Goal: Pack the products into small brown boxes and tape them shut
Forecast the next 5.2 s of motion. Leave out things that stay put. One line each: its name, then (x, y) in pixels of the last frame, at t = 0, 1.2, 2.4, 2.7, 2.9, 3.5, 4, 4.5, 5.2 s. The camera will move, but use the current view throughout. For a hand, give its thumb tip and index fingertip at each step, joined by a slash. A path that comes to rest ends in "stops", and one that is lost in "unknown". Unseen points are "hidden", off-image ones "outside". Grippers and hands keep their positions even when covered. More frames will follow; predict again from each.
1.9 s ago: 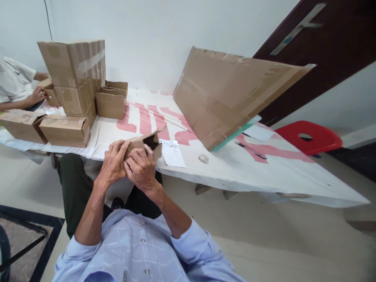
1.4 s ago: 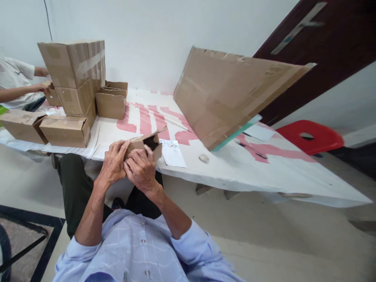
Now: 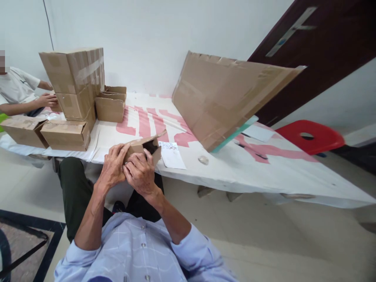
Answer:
small brown cardboard box: (140, 152) (140, 152) (141, 153) (141, 148) (140, 148) (145, 149) (151, 143) (145, 143) (145, 144)
light blue product packet: hidden hidden hidden hidden (141, 149) (143, 149) (151, 145) hidden hidden
left hand: (123, 168)/(130, 145) (123, 169)/(129, 146) (123, 169)/(129, 147) (123, 170)/(129, 155) (125, 169)/(128, 156) (132, 169)/(133, 155) (142, 164)/(144, 154) (111, 143)/(129, 144) (108, 146)/(131, 141)
right hand: (124, 163)/(126, 170) (124, 165)/(125, 170) (123, 166)/(123, 172) (125, 168)/(126, 176) (122, 169)/(123, 175) (130, 169)/(130, 174) (144, 162)/(143, 159) (140, 160)/(137, 157) (133, 167)/(132, 171)

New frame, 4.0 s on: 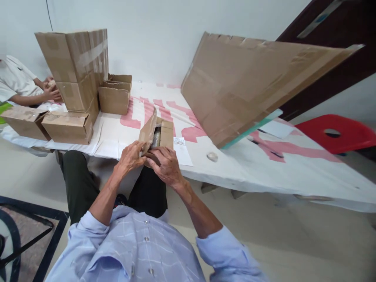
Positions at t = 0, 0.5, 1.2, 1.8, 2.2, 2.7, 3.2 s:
small brown cardboard box: (156, 138) (150, 137) (151, 139) (145, 140) (141, 145) (148, 145) (149, 145)
left hand: (146, 159)/(149, 149) (113, 137)/(133, 139) (111, 141)/(136, 136) (138, 141)/(135, 144) (132, 136)/(128, 142) (141, 169)/(132, 135) (139, 164)/(136, 137)
right hand: (148, 158)/(147, 155) (144, 155)/(141, 152) (137, 163)/(136, 167) (154, 146)/(154, 143) (139, 164)/(139, 154) (149, 148)/(150, 149) (140, 154)/(137, 156)

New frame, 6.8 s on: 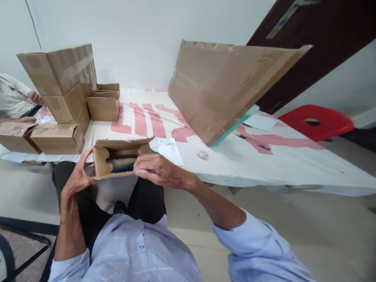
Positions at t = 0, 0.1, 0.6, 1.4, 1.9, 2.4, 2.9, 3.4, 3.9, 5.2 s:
small brown cardboard box: (122, 158) (122, 163) (129, 161) (106, 147) (106, 147) (106, 147) (113, 145) (115, 142) (121, 145) (109, 118)
light blue product packet: (122, 164) (123, 164) (125, 165) (110, 139) (105, 117) (142, 94) (125, 118) (110, 115) (110, 115) hidden
left hand: (101, 176)/(95, 147) (99, 176)/(95, 147) (104, 180)/(102, 149) (90, 142)/(91, 130) (93, 116)/(92, 121) (88, 143)/(76, 123) (99, 159)/(91, 139) (100, 152)/(94, 134) (106, 156)/(99, 138) (107, 133)/(102, 132)
right hand: (135, 170)/(136, 178) (133, 174)/(136, 184) (132, 166)/(125, 162) (117, 144)/(113, 138) (115, 116)/(117, 118) (145, 99)/(150, 99) (127, 120)/(132, 121) (124, 112)/(122, 120) (120, 130)/(116, 128) (201, 128)/(199, 132)

